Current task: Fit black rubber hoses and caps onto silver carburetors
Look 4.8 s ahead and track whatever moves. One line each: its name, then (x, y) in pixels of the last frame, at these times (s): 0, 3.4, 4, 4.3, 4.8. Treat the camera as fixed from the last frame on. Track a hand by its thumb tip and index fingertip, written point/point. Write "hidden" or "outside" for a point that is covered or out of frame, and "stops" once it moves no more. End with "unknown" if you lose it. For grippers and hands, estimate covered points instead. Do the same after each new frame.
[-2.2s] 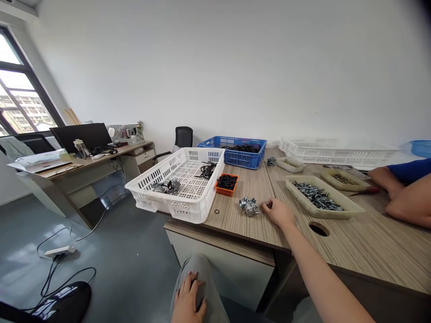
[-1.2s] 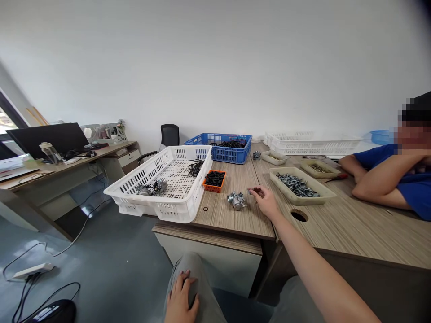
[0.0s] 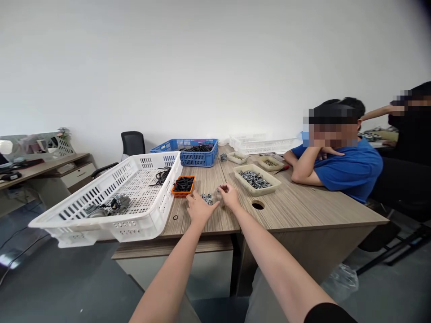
left hand: (217, 202)/(197, 193) (213, 202)/(203, 198) (215, 206)/(207, 198) (217, 210)/(209, 201) (220, 213)/(211, 203)
right hand: (217, 187)/(220, 189) (205, 166)/(208, 165) (206, 189)/(209, 191) (210, 190)/(214, 191) (213, 197)/(217, 196)

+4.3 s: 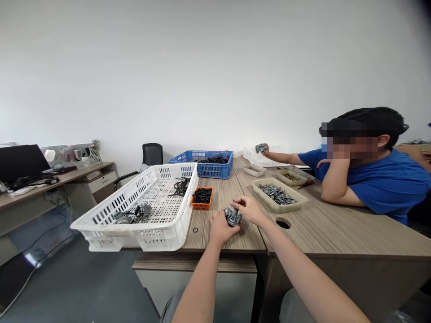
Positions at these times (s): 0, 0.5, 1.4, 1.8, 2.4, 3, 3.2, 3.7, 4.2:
silver carburetor: (232, 216) (234, 218) (235, 220) (238, 224) stops
right hand: (232, 203)/(235, 205) (236, 211)/(239, 211) (239, 222)/(242, 219) (244, 228)/(244, 224) (243, 227)/(246, 224) (244, 229)/(246, 222) (244, 229)/(246, 223) (242, 224)/(248, 226) (242, 228)/(247, 221)

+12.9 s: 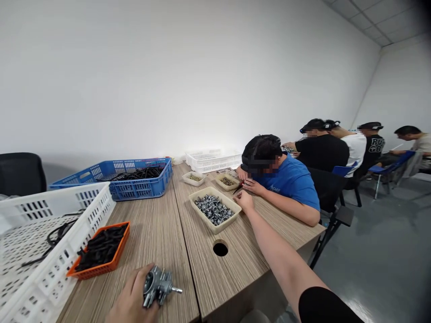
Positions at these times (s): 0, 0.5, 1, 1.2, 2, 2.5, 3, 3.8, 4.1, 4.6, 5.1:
silver carburetor: (158, 286) (160, 285) (160, 282) (160, 280) (154, 290) (154, 291) (152, 286) (154, 282) (151, 280) (153, 283) (150, 281)
left hand: (149, 291)/(153, 268) (149, 292)/(154, 267) (151, 290)/(154, 266) (152, 294)/(153, 266) (156, 291)/(152, 265) (149, 295)/(152, 267) (151, 288)/(150, 266) (154, 287)/(149, 265) (149, 285)/(145, 265) (147, 287)/(148, 266) (154, 280)/(145, 265)
right hand: (235, 197)/(237, 197) (236, 200)/(240, 201) (260, 233)/(264, 236) (205, 282)/(206, 272) (163, 300)/(167, 295) (157, 302)/(162, 285) (157, 284)/(171, 294) (160, 290)/(170, 279) (155, 284)/(168, 282) (156, 294)/(165, 277) (160, 287)/(156, 284)

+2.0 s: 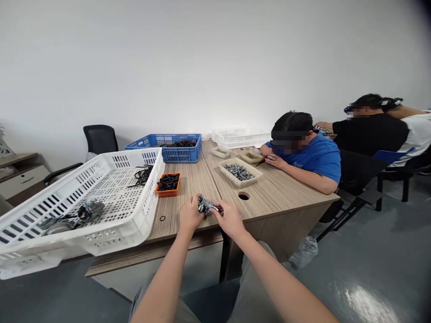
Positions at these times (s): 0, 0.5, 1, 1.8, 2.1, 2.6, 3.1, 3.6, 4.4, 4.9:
silver carburetor: (204, 206) (205, 207) (203, 205) (203, 204) (201, 203) (203, 204) (201, 202) (201, 203) (197, 200) (193, 199)
left hand: (204, 209)/(201, 196) (201, 210)/(201, 197) (201, 207)/(199, 197) (202, 207)/(198, 196) (199, 206)/(196, 196) (199, 206)/(198, 196) (202, 204)/(196, 196) (197, 205)/(195, 196) (199, 204)/(191, 195) (195, 205)/(187, 195)
right hand: (211, 209)/(213, 208) (209, 208)/(210, 203) (208, 202)/(215, 210) (209, 206)/(213, 204) (206, 203)/(211, 206) (207, 206)/(210, 202) (209, 204)/(206, 202) (204, 199)/(208, 206) (204, 198)/(206, 199) (199, 197)/(203, 197)

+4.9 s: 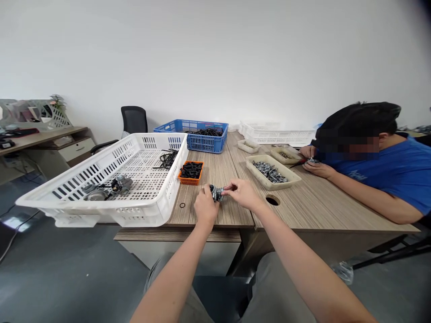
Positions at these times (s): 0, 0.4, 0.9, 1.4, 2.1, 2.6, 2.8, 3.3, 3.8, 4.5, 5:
silver carburetor: (215, 193) (217, 195) (220, 195) (228, 194) (227, 197) (228, 198) (228, 199) (228, 200) (228, 202) (225, 202) (219, 197)
left hand: (216, 199)/(209, 187) (212, 197)/(212, 186) (219, 199)/(215, 188) (227, 202)/(218, 182) (227, 200)/(219, 185) (229, 207)/(222, 187) (229, 207)/(222, 188) (228, 208)/(222, 189) (230, 210)/(224, 190) (229, 213)/(218, 200) (223, 207)/(214, 195)
right hand: (223, 192)/(227, 193) (224, 194)/(227, 196) (229, 193)/(228, 193) (240, 188)/(241, 194) (237, 187)/(235, 194) (236, 190)/(237, 196) (237, 189)/(237, 196) (239, 189)/(237, 196) (239, 193)/(236, 197) (225, 193)/(223, 189) (222, 188)/(215, 191)

